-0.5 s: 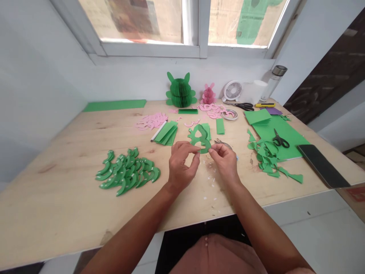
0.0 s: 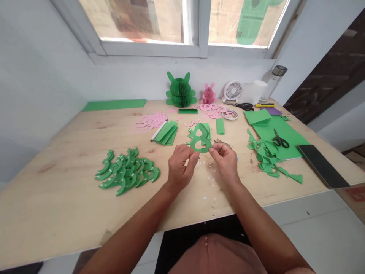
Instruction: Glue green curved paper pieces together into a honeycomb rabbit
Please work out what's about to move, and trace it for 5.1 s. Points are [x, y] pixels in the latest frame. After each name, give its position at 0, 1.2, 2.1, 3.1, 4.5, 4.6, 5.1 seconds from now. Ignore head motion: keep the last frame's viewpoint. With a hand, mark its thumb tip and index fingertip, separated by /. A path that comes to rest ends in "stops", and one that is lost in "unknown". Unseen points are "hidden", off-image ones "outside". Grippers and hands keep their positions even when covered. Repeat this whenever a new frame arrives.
green curved paper cutout: [201, 140] [198, 140] [202, 142] [200, 145] [204, 153] stops
left hand: [197, 154]/[199, 162] [202, 153]/[200, 150] [206, 156]/[203, 156] [196, 148]/[198, 144] [205, 156]/[202, 160] stops

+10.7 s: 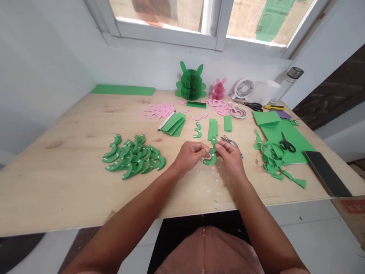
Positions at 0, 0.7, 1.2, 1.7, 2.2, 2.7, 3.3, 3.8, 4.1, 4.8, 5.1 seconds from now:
green curved paper cutout: [213, 151] [214, 148] [217, 145] [219, 146] [220, 145] [220, 145] [216, 143] [216, 141] [216, 140] [220, 139] [219, 139]
left hand: [212, 151]/[211, 155] [216, 159]/[212, 159] [215, 158]/[214, 153] [214, 156]/[211, 158] [213, 155]/[209, 156] [213, 155]/[209, 156] [208, 152]/[206, 152] [209, 151]/[208, 150] [211, 149]/[208, 149] [208, 146]/[208, 146] [207, 146]/[208, 147]

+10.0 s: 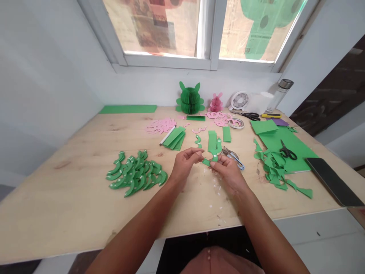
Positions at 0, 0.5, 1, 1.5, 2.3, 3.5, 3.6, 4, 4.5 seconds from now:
green curved paper cutout: [215, 154] [207, 158] [207, 157] [206, 154] [209, 156] [209, 155] stops
left hand: [203, 154]/[205, 153] [207, 158]/[206, 162] [206, 157]/[206, 163] [206, 155]/[206, 160] [208, 159]/[209, 163] [210, 161]/[208, 163] [209, 160]/[207, 162] [207, 158]/[204, 160] [207, 158]/[205, 160]
right hand: [210, 163]/[212, 163] [204, 166]/[206, 170] [207, 163]/[208, 169] [210, 163]/[209, 163] [209, 164]/[209, 167] [213, 163]/[212, 167] stops

